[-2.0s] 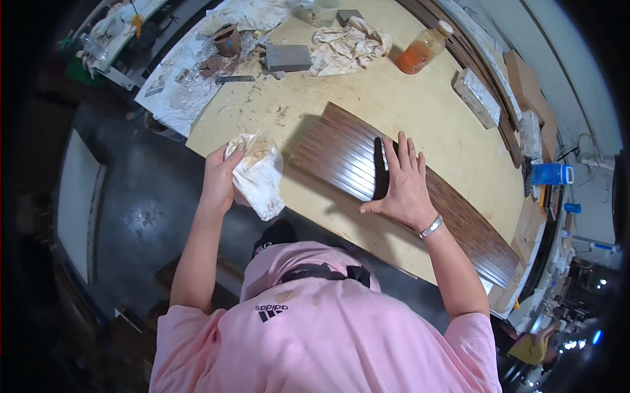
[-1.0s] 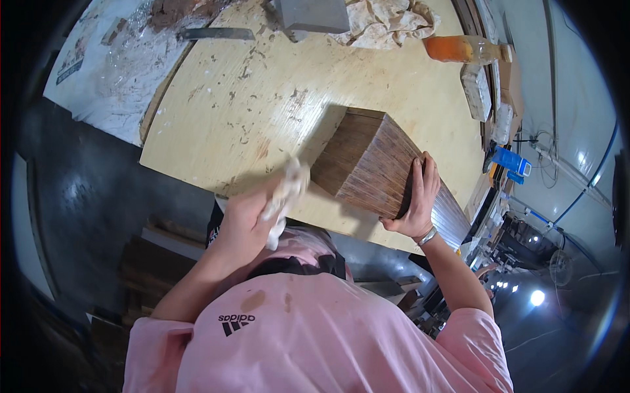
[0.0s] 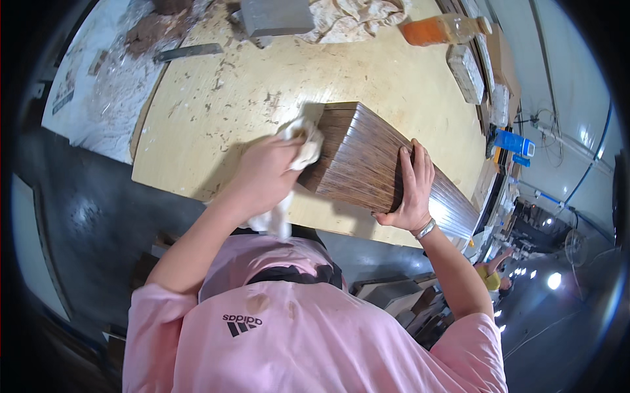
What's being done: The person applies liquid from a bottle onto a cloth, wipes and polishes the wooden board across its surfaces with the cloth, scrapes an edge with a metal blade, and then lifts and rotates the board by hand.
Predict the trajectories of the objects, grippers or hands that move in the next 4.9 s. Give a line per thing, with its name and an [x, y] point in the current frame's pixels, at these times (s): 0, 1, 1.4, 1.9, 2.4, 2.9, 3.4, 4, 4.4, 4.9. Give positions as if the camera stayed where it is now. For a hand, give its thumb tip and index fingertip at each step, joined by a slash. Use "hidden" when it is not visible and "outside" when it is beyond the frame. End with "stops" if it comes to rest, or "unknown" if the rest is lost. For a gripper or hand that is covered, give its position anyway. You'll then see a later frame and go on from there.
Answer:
stained white cloth: [298, 147] [341, 171] [215, 175] [390, 198] [406, 211] [393, 207] [371, 219] [363, 182] [462, 214] [463, 201]
left hand: [298, 162]/[310, 137] [368, 216]/[393, 189] [203, 154]/[215, 136] [392, 196]/[412, 153] [420, 192]/[433, 166] [412, 177]/[421, 153] [383, 193]/[390, 166] [402, 155]/[398, 131] [479, 193]/[477, 188] [470, 181]/[460, 174]
right hand: [370, 214]/[405, 148] [363, 207]/[396, 144] [356, 203]/[396, 139] [433, 205]/[463, 177] [436, 225]/[459, 198] [437, 225]/[461, 199] [437, 226]/[459, 200] [436, 224]/[458, 198] [449, 220]/[463, 197] [489, 191]/[489, 189]

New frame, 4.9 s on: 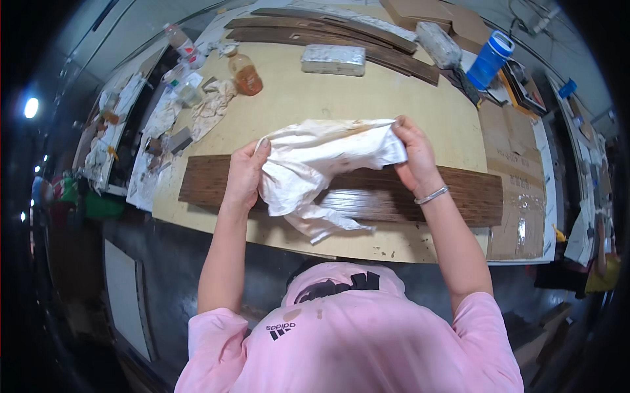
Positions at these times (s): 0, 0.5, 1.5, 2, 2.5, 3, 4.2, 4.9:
stained white cloth: [315, 162] [288, 196] [230, 122] [256, 143] [298, 152] [287, 142] [282, 146] [349, 147]
plastic bottle of amber liquid: [245, 74] [245, 74] [245, 74] [245, 74] [251, 72] [259, 93] [240, 120] [220, 102]
left hand: [263, 141]/[277, 142] [237, 172]/[246, 159] [207, 68]/[210, 61] [255, 85]/[261, 87] [255, 79]/[242, 68] [256, 117]/[262, 84] [235, 136]/[245, 110] [228, 120]/[230, 109]
right hand: [393, 124]/[390, 123] [365, 247]/[359, 241] [281, 129]/[292, 89] [268, 128]/[272, 123] [328, 129]/[325, 122] [310, 118]/[305, 115] [301, 127]/[289, 124] [416, 141]/[392, 119]

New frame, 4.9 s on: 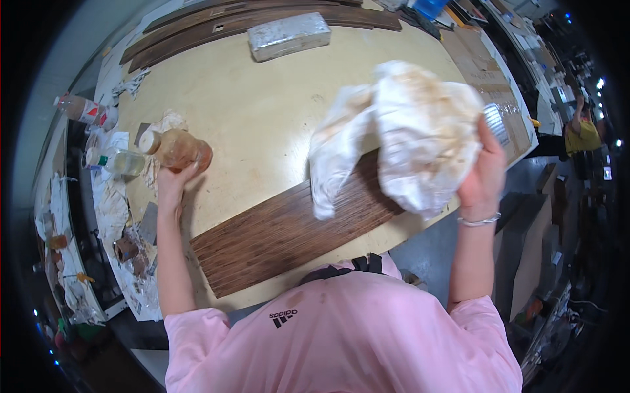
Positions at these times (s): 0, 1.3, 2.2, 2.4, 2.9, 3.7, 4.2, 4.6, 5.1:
stained white cloth: [408, 138] [489, 104] [524, 136] [474, 128] [486, 128] [495, 137] [496, 119] [498, 126] [456, 139]
left hand: [195, 165]/[187, 151] [344, 236]/[331, 175] stops
right hand: [484, 119]/[452, 98] [478, 112]/[483, 101] [528, 139]/[524, 128] [453, 150]/[453, 128] [465, 133]/[464, 113] [490, 116]/[487, 112] [481, 129]/[480, 110] [486, 116]/[489, 105] [436, 166]/[433, 142]

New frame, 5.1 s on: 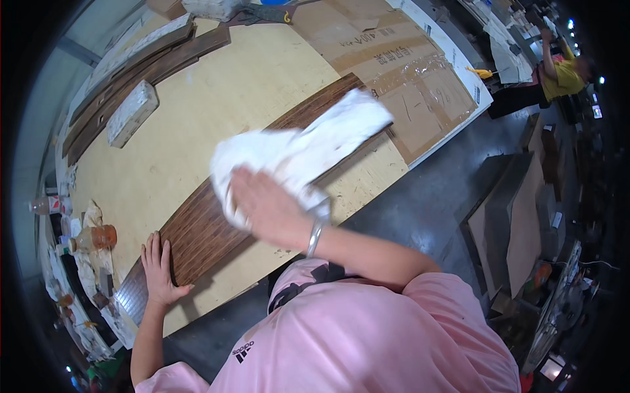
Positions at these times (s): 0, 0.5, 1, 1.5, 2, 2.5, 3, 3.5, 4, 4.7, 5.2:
stained white cloth: [285, 157] [292, 173] [325, 115] [332, 104] [377, 70] [392, 108] [211, 221] [138, 283] [139, 286] [129, 294] [170, 340]
left hand: [194, 284]/[166, 240] [194, 285]/[164, 241] [194, 284]/[164, 239] [196, 287]/[165, 243] [197, 285]/[166, 241] [196, 285]/[165, 240] [197, 283]/[159, 237] [141, 286]/[132, 274] [144, 280]/[142, 280] [133, 293]/[132, 297] [142, 323]/[144, 327]
right hand: [253, 206]/[240, 181] [290, 211]/[280, 182] [284, 173]/[274, 147] [298, 133]/[283, 115] [334, 90]/[329, 79] [382, 134]/[373, 109] [214, 228]/[198, 210] [268, 213]/[214, 166] [284, 210]/[231, 172] [287, 208]/[238, 166] [283, 211]/[241, 156]

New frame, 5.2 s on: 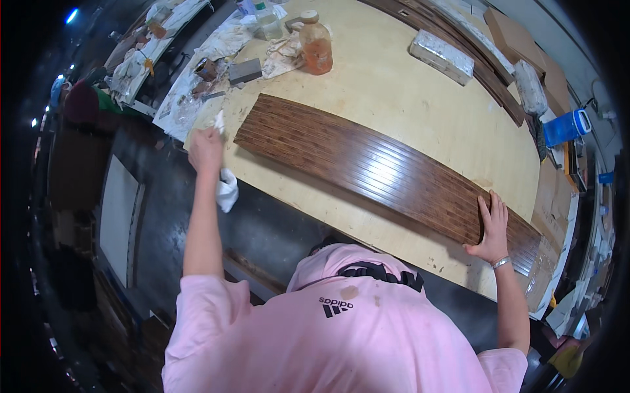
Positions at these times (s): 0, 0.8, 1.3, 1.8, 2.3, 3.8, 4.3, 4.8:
stained white cloth: [224, 177] [234, 119] [245, 113] [250, 114] [246, 113] [274, 114] [271, 116] [243, 159]
plastic bottle of amber liquid: [316, 46] [316, 46] [316, 46] [301, 43] [280, 71] [344, 47] stops
left hand: [227, 134]/[220, 136] [219, 104]/[229, 99] [226, 98]/[236, 95] [239, 100]/[249, 96] [238, 99]/[248, 93] [274, 108]/[282, 105] [270, 131]/[273, 120] [242, 165]/[246, 154]
right hand: [461, 246]/[483, 196] [358, 131]/[369, 111] [291, 94]/[294, 90] [297, 63]/[306, 37] [295, 72]/[281, 59] [296, 176]/[299, 107] [283, 170]/[299, 112] [281, 170]/[302, 114]

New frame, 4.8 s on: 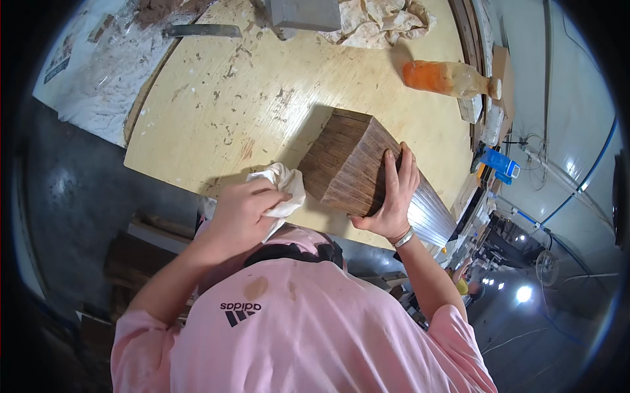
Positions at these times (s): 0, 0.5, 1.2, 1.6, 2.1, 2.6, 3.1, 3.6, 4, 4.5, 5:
stained white cloth: [281, 192] [317, 145] [333, 137] [339, 107] [355, 130] [300, 155] [253, 204] [297, 190] [410, 205] [450, 218] [441, 214]
left hand: [284, 205]/[289, 186] [315, 153]/[324, 136] [334, 131]/[348, 120] [337, 111]/[358, 98] [355, 140]/[375, 120] [380, 100]/[394, 80] [265, 214]/[273, 199] [285, 188]/[296, 162] [407, 188]/[412, 174] [468, 209]/[468, 199] [451, 203]/[447, 193]
right hand: [346, 215]/[389, 152] [346, 213]/[390, 150] [345, 216]/[388, 151] [342, 212]/[386, 148] [344, 217]/[386, 150] [340, 212]/[381, 148] [342, 208]/[383, 148] [342, 202]/[383, 146] [434, 204]/[437, 197] [453, 218]/[450, 205] [466, 198]/[464, 181]

